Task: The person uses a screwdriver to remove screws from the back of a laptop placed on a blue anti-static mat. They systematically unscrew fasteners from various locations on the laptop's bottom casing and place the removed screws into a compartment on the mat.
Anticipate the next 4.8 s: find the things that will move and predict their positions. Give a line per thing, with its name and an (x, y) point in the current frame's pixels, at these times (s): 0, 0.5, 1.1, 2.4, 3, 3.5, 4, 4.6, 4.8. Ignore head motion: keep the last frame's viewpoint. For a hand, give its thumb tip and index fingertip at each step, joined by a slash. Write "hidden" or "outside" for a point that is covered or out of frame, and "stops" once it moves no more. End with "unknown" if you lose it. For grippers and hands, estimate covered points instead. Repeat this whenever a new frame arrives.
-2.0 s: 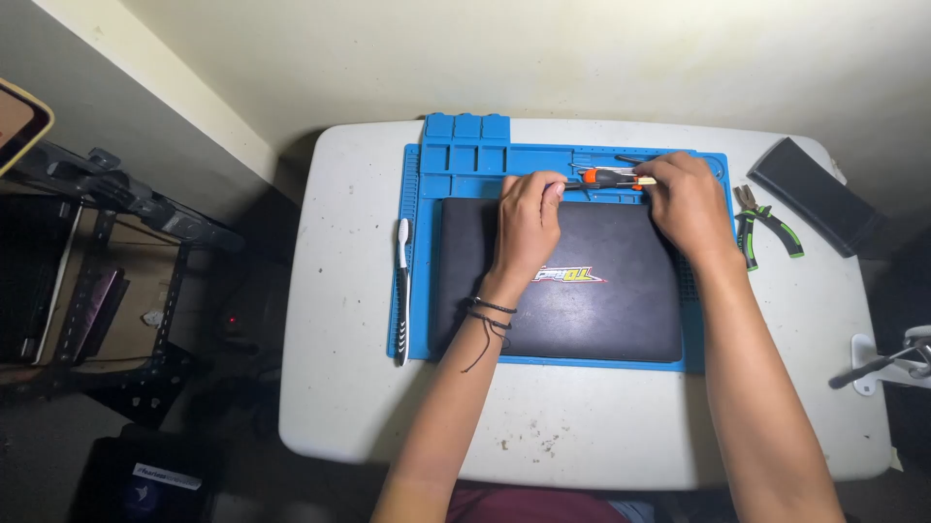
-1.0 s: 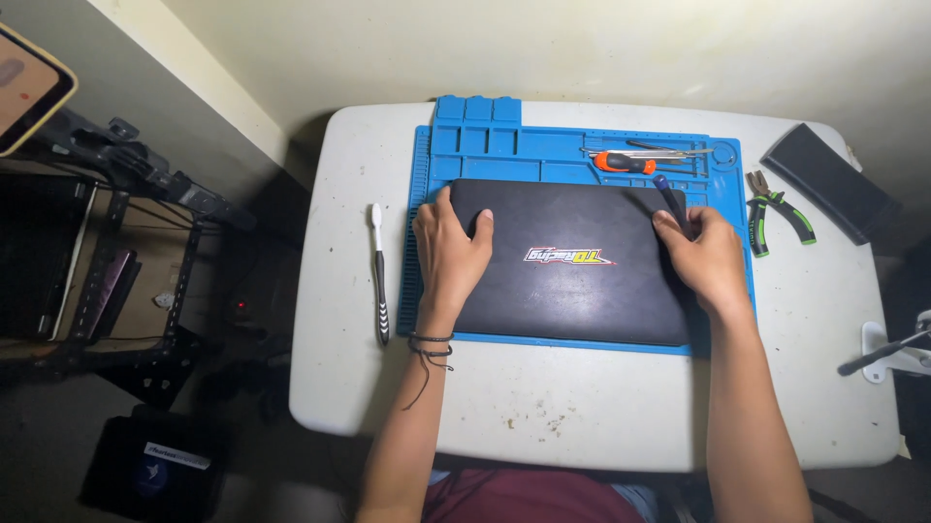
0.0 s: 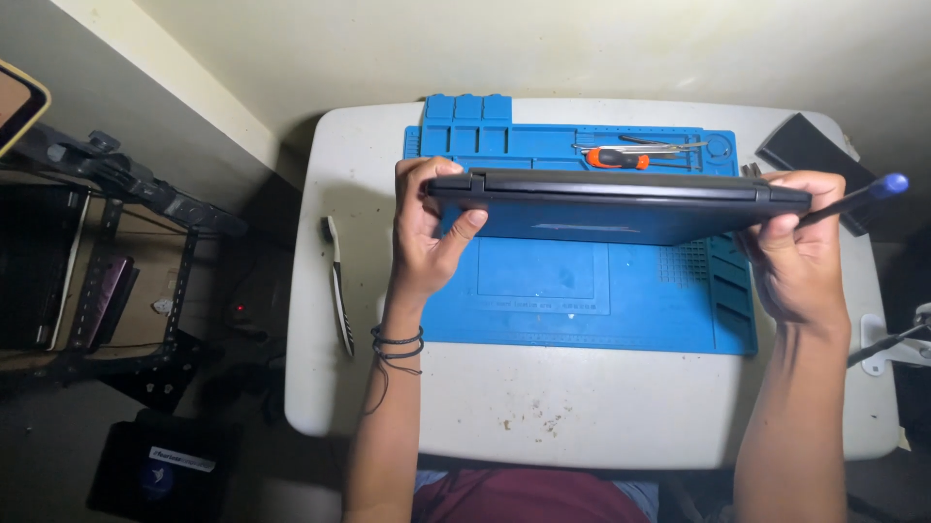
black laptop: (611, 203) (602, 275) (576, 247) (567, 256) stops
black screwdriver with blue cap: (829, 211) (772, 200) (758, 203) (674, 216) (682, 201) (782, 150) (772, 139) (755, 131) (760, 122)
left hand: (476, 211)/(457, 171) (450, 243)/(441, 198) (460, 245)/(454, 190) (479, 238)/(477, 196) (477, 244)/(478, 206) stops
right hand: (787, 219)/(783, 193) (762, 224)/(731, 239) (712, 221)/(723, 235) (676, 233)/(683, 250) (686, 221)/(698, 236) (742, 148)/(769, 146) (751, 134)/(757, 142) (734, 130)/(727, 146) (749, 130)/(736, 104)

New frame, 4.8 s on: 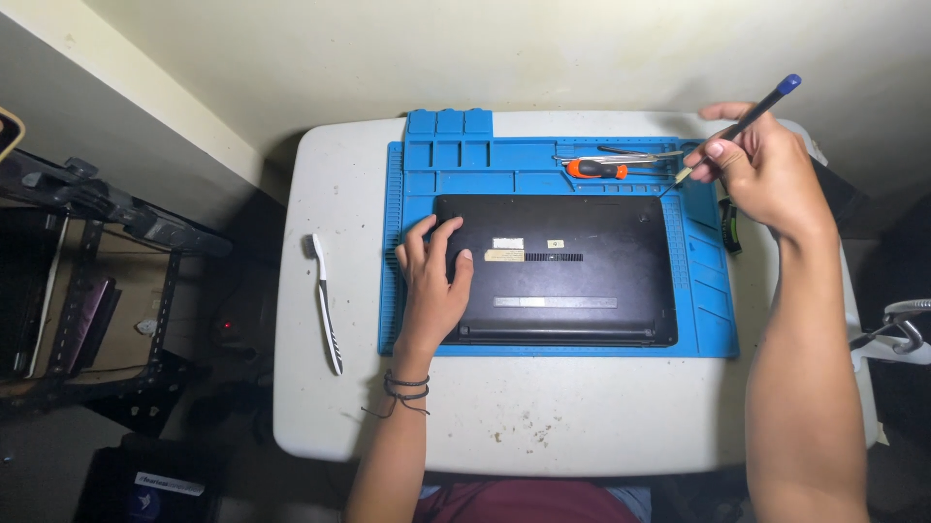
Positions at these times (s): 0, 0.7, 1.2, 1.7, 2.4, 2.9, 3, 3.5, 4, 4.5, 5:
black screwdriver with blue cap: (730, 134) (727, 135) (725, 137) (724, 135) (722, 139) (719, 146) (724, 143) (724, 145) (709, 143) (693, 163) (661, 185)
left hand: (463, 254)/(462, 224) (464, 254)/(462, 224) (464, 253)/(462, 224) (464, 254)/(462, 225) (463, 254)/(462, 225) (464, 253)/(462, 224) (464, 253)/(462, 225) (464, 252)/(462, 225) (459, 255)/(457, 228) (344, 269)/(338, 241) (323, 288)/(317, 243)
right hand: (719, 141)/(707, 116) (752, 117)/(765, 67) (733, 92)/(766, 97) (753, 117)/(749, 101) (756, 110)/(759, 101) (728, 119)/(752, 106) (741, 102)/(764, 106) (747, 118)/(750, 107) (731, 120)/(737, 100) (705, 124)/(710, 120) (680, 163)/(680, 162)

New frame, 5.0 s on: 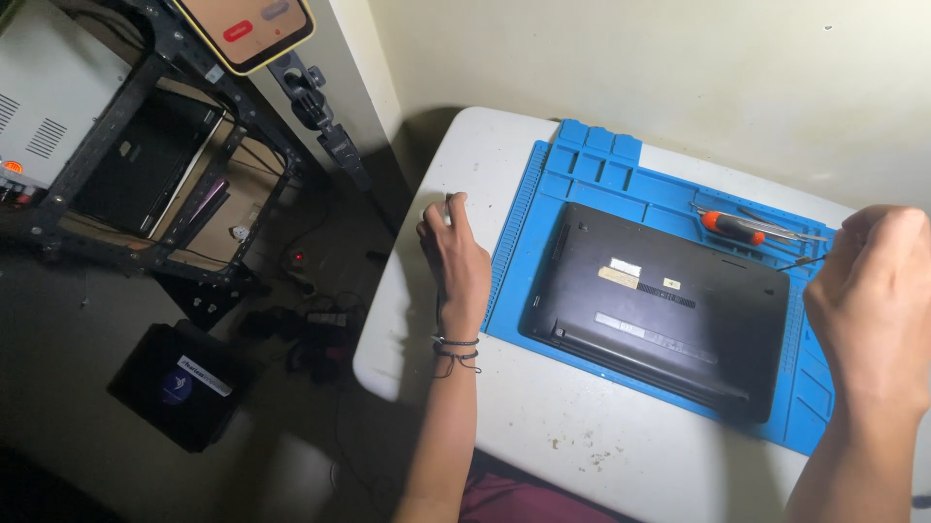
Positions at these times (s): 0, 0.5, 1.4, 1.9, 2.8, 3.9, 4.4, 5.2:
black screwdriver with blue cap: (832, 254) (853, 252) (900, 244) (899, 243) (893, 251) (726, 228) (664, 192) (645, 169)
white and black toothbrush: (441, 269) (538, 265) (538, 255) (537, 257) (554, 206) stops
left hand: (449, 245)/(463, 202) (570, 232)/(594, 210) (547, 222)/(556, 207) (545, 228)/(559, 210) (621, 251)/(626, 222) (604, 251)/(603, 232) (601, 254)/(598, 244) (602, 253)/(598, 242)
right hand: (863, 239)/(865, 237) (901, 232)/(912, 228) outside outside (923, 238)/outside (749, 220)/(772, 221) (678, 182)/(690, 181) (665, 157)/(667, 147)

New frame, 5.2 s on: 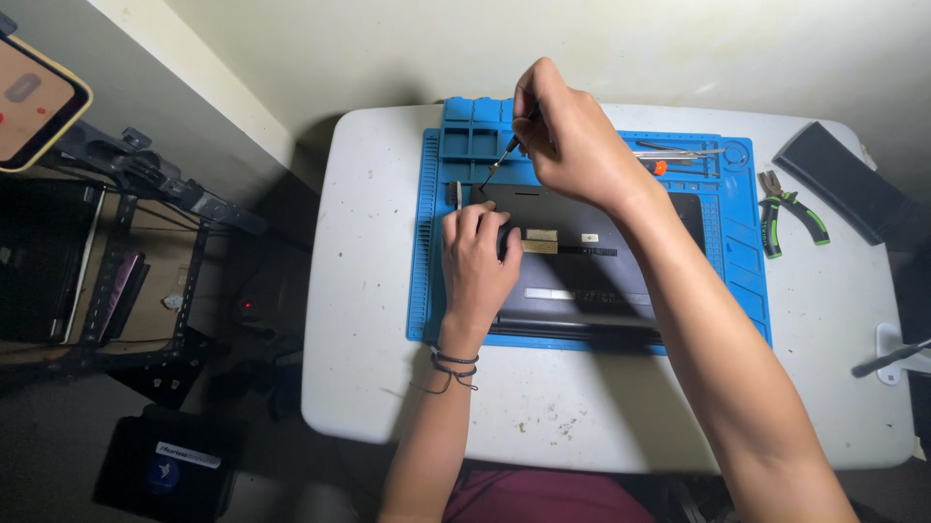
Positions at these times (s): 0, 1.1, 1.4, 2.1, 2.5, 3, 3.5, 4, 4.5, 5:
black screwdriver with blue cap: (515, 141) (499, 138) (494, 131) (495, 126) (498, 129) (505, 123) (501, 130) (512, 129) (593, 145) (629, 191)
left hand: (513, 230)/(507, 220) (514, 230)/(508, 221) (513, 230)/(507, 220) (514, 230)/(507, 220) (513, 231)/(507, 220) (513, 231)/(507, 220) (514, 232)/(506, 221) (513, 231)/(507, 219) (501, 219)/(478, 192) (515, 223)/(520, 227)
right hand: (531, 124)/(527, 113) (501, 112)/(511, 98) (496, 99)/(499, 89) (514, 102)/(494, 91) (488, 121)/(503, 89) (513, 98)/(510, 78) (491, 114)/(515, 85) (528, 108)/(526, 92) (618, 123)/(651, 114) (668, 171)/(700, 166)

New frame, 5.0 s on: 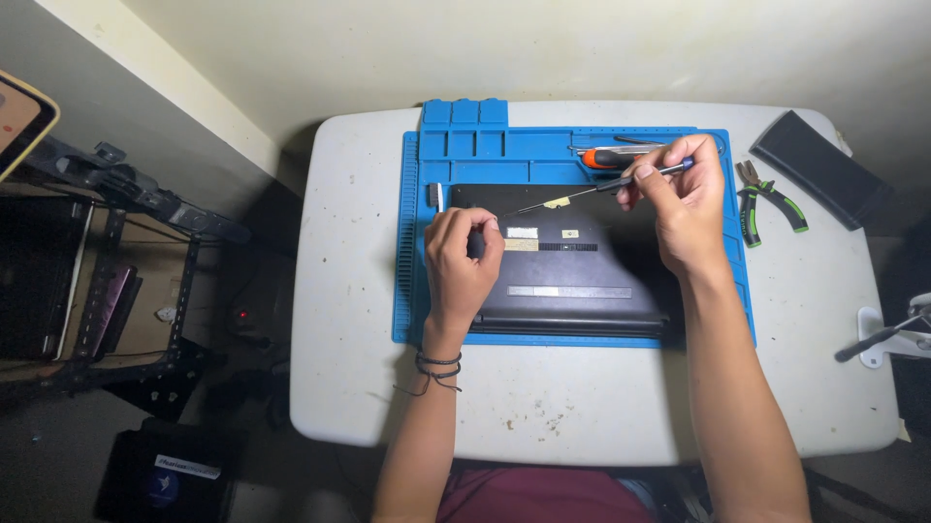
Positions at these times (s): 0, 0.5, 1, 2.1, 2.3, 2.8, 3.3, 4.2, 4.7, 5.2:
black screwdriver with blue cap: (604, 186) (596, 211) (658, 205) (646, 209) (640, 207) (594, 205) (607, 198) (615, 194) (616, 187) (620, 188)
left hand: (491, 222)/(497, 226) (542, 238)/(542, 234) (533, 250)/(531, 236) (531, 250)/(529, 241) (530, 250)/(529, 240) (532, 249)/(530, 242) (532, 250)/(530, 241) (512, 246)/(526, 237) stops
right hand: (640, 165)/(671, 159) (617, 190)/(646, 183) (694, 183)/(720, 179) (675, 192)/(697, 190) (668, 196)/(682, 190) (618, 195)/(609, 182) (610, 181)/(647, 181) (591, 202)/(658, 174) (680, 182)/(620, 163) (633, 165)/(629, 158)

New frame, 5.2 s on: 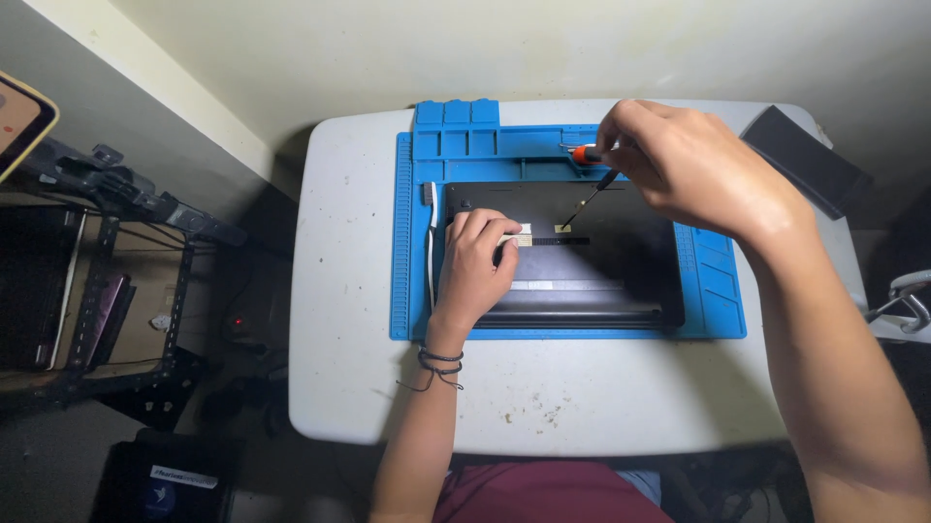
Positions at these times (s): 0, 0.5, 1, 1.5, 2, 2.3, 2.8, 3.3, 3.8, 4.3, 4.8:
black screwdriver with blue cap: (608, 179) (602, 186) (611, 179) (621, 184) (627, 182) (640, 184) (638, 183) (634, 192) (622, 216) (657, 220) (752, 283)
left hand: (511, 240)/(519, 233) (512, 240)/(518, 233) (511, 239)/(519, 234) (511, 240)/(519, 233) (511, 241)/(519, 231) (514, 242)/(519, 230) (515, 243)/(519, 231) (524, 236)/(531, 232) (562, 245)/(570, 220) (580, 291)/(561, 209) (581, 317)/(567, 237)
right hand: (620, 156)/(615, 149) (605, 187)/(614, 155) (637, 172)/(615, 159) (627, 165)/(646, 160) (647, 166)/(653, 161) (661, 168)/(672, 162) (659, 167)/(671, 162) (656, 171)/(685, 169) (638, 201)/(653, 196) (680, 207)/(720, 190) (787, 252)/(788, 270)

